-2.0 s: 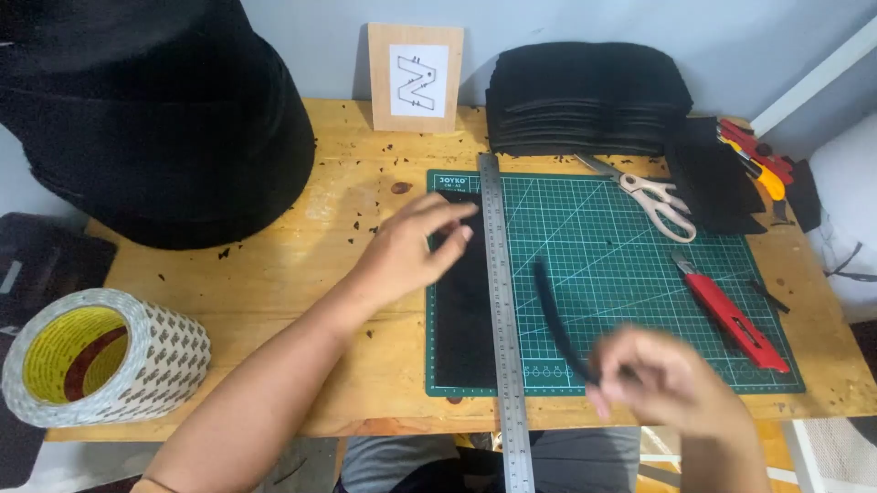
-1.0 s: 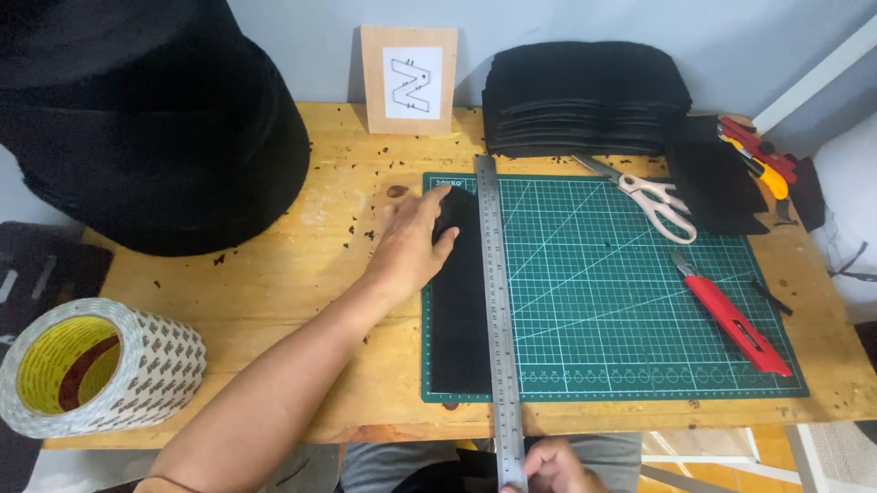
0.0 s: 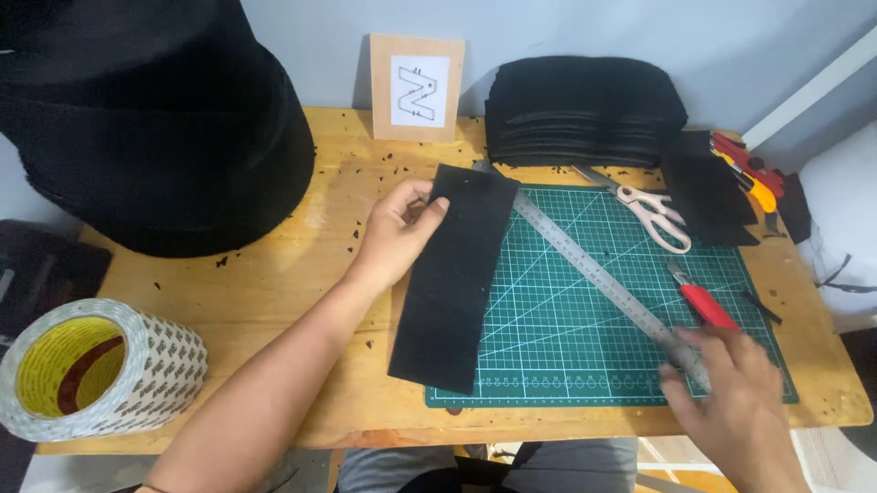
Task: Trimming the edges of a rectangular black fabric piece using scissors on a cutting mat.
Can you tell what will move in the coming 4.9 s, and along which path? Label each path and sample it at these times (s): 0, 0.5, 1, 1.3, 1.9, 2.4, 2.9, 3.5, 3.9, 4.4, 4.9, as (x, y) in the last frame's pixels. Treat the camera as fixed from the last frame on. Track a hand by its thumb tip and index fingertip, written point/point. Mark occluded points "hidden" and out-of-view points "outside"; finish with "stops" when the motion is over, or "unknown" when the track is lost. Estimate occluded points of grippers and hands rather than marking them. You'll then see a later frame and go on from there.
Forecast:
rectangular black fabric piece: (452, 279) (466, 280) (469, 300) (478, 265) (465, 225) (460, 237) (452, 259) (439, 283) (446, 273) (441, 278) (449, 279)
scissors with pale pink handles: (633, 200) (633, 200) (633, 200) (633, 200) (633, 200) (633, 200) (633, 200) (632, 197) (619, 207) (601, 193) (574, 172)
left hand: (444, 204)/(445, 196) (443, 206)/(438, 193) (415, 186)/(433, 211) (462, 226)/(454, 240) (424, 196)/(437, 198) (443, 204)/(441, 188) (442, 195)/(437, 191) (434, 205)/(430, 206) (429, 203)/(433, 168) (420, 199)/(434, 183) (439, 204)/(421, 202)
right hand: (668, 376)/(681, 335) (489, 246)/(485, 231) (500, 257)/(495, 268) (510, 227)/(507, 238) (503, 254)/(504, 244) (500, 261)/(497, 257) (535, 223)/(538, 221) (638, 217)/(650, 210) (631, 222)/(631, 216) (615, 211)/(617, 200) (571, 209)/(566, 190)

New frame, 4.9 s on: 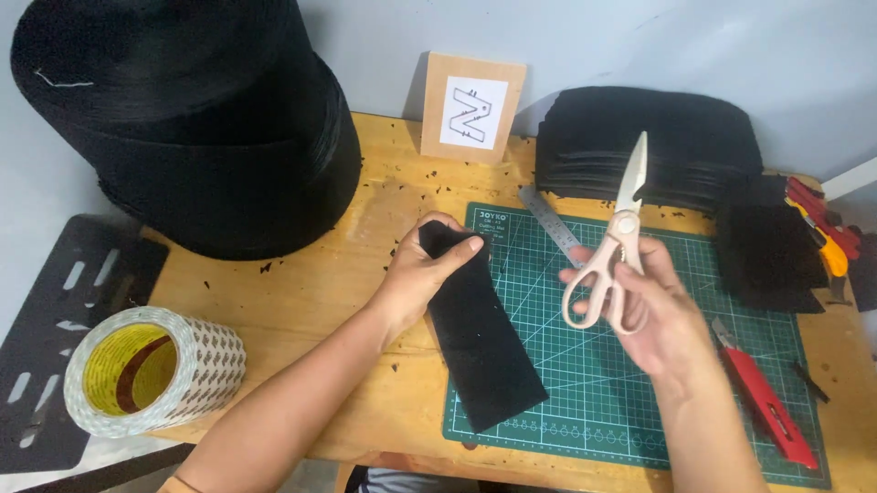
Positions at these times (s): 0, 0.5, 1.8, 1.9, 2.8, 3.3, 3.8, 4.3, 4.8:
rectangular black fabric piece: (478, 329) (482, 331) (479, 342) (479, 342) (480, 345) stops
scissors with pale pink handles: (623, 233) (594, 259) (538, 293) (536, 294) (525, 290) stops
left hand: (477, 243)/(460, 238) (491, 244)/(481, 232) (488, 265)/(491, 253) (488, 267)/(492, 256) (489, 268)/(487, 260) (496, 271)/(497, 267) (499, 272)/(497, 271) (499, 276)/(501, 275) (501, 280)/(501, 278)
right hand: (614, 271)/(613, 250) (587, 295)/(561, 271) (538, 350)/(545, 278) (538, 351)/(544, 279) (545, 338)/(539, 278) (529, 344)/(532, 280) (527, 349)/(531, 283) (523, 348)/(530, 285) (520, 353)/(526, 286)

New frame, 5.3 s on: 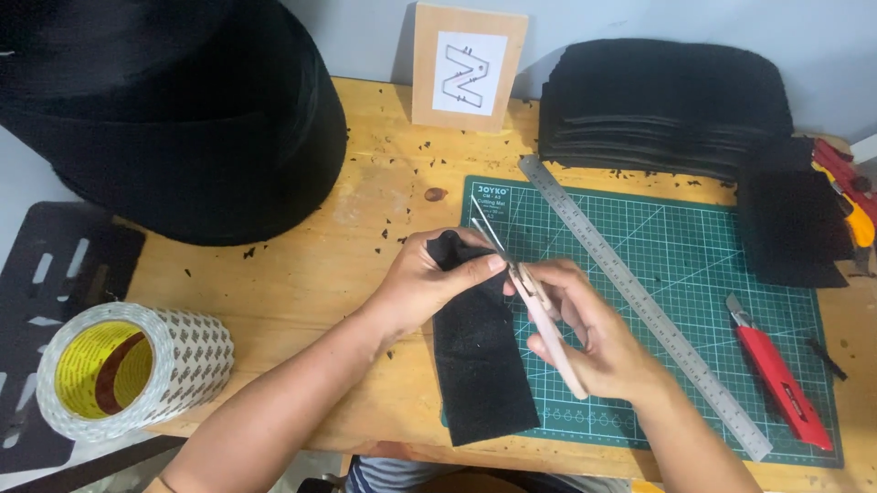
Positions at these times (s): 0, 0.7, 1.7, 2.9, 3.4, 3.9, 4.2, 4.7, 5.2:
rectangular black fabric piece: (478, 342) (471, 345) (470, 336) (474, 342) (477, 343) (471, 332) (474, 328) (481, 359) (454, 340)
scissors with pale pink handles: (523, 282) (525, 283) (527, 279) (522, 282) (525, 283) (585, 241) (588, 238) (578, 249) (569, 261)
left hand: (499, 264)/(494, 261) (509, 265)/(504, 261) (505, 256)/(500, 245) (500, 266)/(501, 263) (502, 268)/(501, 265) (498, 255)/(497, 246) (486, 236)/(486, 234) (512, 281)/(506, 260) (489, 249)/(488, 240)
right hand: (527, 347)/(519, 277) (536, 341)/(520, 284) (528, 336)/(527, 268) (519, 342)/(527, 273) (522, 338)/(530, 272) (570, 288)/(563, 250) (565, 283)/(571, 243) (549, 294)/(569, 260) (538, 296)/(559, 267)

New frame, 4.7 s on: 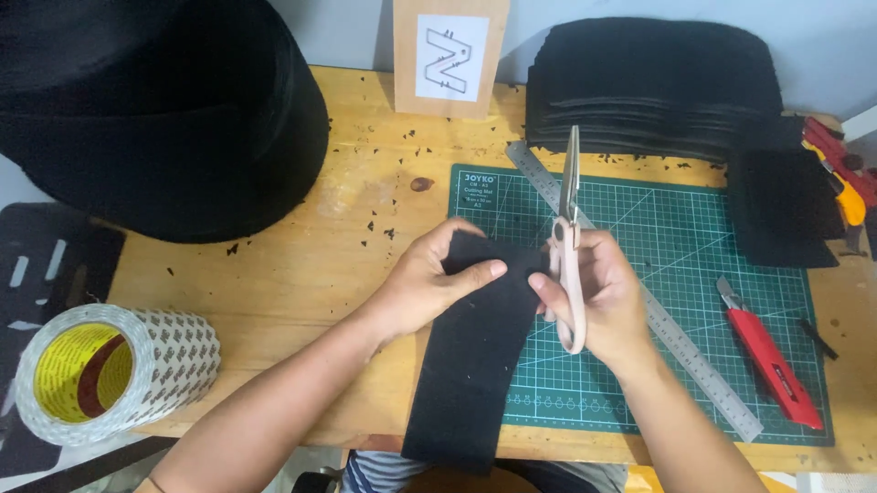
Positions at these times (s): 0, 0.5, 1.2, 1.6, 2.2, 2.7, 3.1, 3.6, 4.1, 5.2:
rectangular black fabric piece: (470, 349) (443, 331) (411, 295) (390, 286) (393, 279) (396, 281) stops
scissors with pale pink handles: (566, 236) (557, 248) (534, 255) (542, 259) (534, 274) (530, 273) (531, 274) (532, 274) (525, 278) (520, 281)
left hand: (499, 270)/(493, 249) (476, 238)/(475, 229) (482, 250)/(487, 237) (478, 245)/(482, 236) (478, 261)/(487, 243) (483, 261)/(490, 245) (484, 261)/(491, 249) (488, 264)/(491, 250) (490, 273)/(495, 256) (490, 278)/(493, 263)
right hand: (538, 282)/(557, 247) (527, 285)/(548, 255) (512, 303)/(525, 270) (528, 301)/(542, 248) (533, 315)/(537, 259) (534, 312)/(535, 259) (547, 312)/(532, 256) (551, 312)/(532, 258) (529, 318)/(526, 266) (518, 330)/(518, 275)

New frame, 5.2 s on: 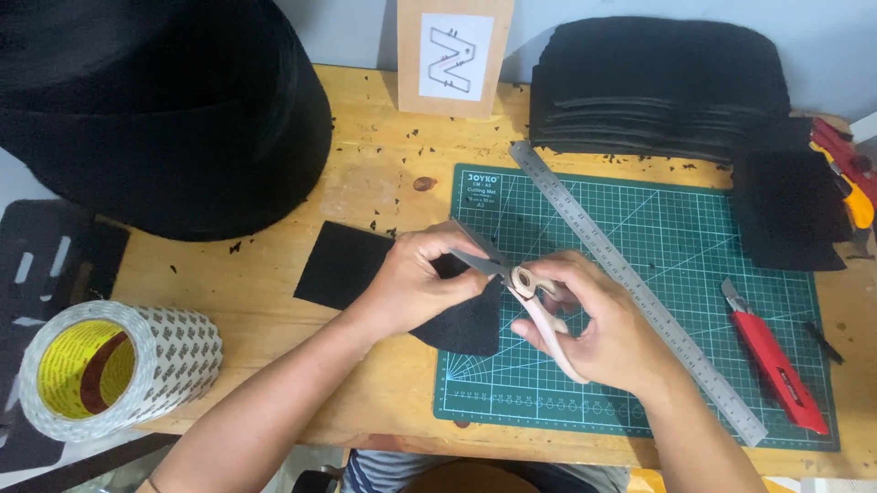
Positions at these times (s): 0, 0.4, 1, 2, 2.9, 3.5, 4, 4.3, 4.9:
rectangular black fabric piece: (397, 288) (399, 289) (399, 289) (425, 296) (481, 241) (485, 359) (470, 351) (465, 351) (438, 330)
scissors with pale pink handles: (522, 282) (520, 283) (522, 285) (550, 251) (608, 231) (527, 268) (534, 254) (528, 258) (535, 265)
left hand: (492, 279)/(495, 264) (489, 277)/(498, 270) (489, 276)/(497, 268) (506, 280)/(515, 248) (407, 168)/(414, 171) (491, 275)/(497, 246) (491, 252)/(492, 233) (503, 256)/(508, 242) (478, 233)/(480, 221)
right hand: (520, 331)/(520, 276) (517, 328)/(518, 279) (516, 340)/(516, 282) (531, 301)/(544, 269) (579, 272)/(592, 247) (512, 311)/(527, 278) (512, 300)/(526, 268) (509, 304)/(519, 270) (520, 301)/(535, 256)

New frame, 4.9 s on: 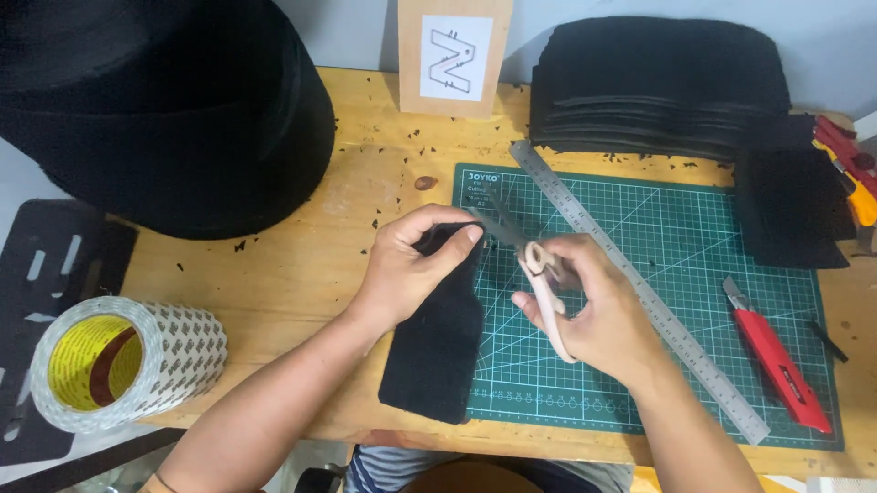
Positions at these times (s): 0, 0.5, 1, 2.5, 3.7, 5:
rectangular black fabric piece: (438, 326) (439, 327) (439, 329) (444, 340) (475, 358) (400, 290)
scissors with pale pink handles: (534, 262) (522, 266) (519, 268) (518, 272) (545, 250) (537, 261)
left hand: (478, 230)/(480, 218) (477, 240)/(483, 226) (479, 247)/(488, 233) (489, 253)/(497, 243) (497, 276)/(504, 230) (478, 240)/(481, 230)
right hand: (520, 298)/(535, 253) (513, 301)/(528, 259) (515, 304)/(525, 262) (507, 314)/(518, 267) (521, 295)/(538, 262) (518, 306)/(530, 264)

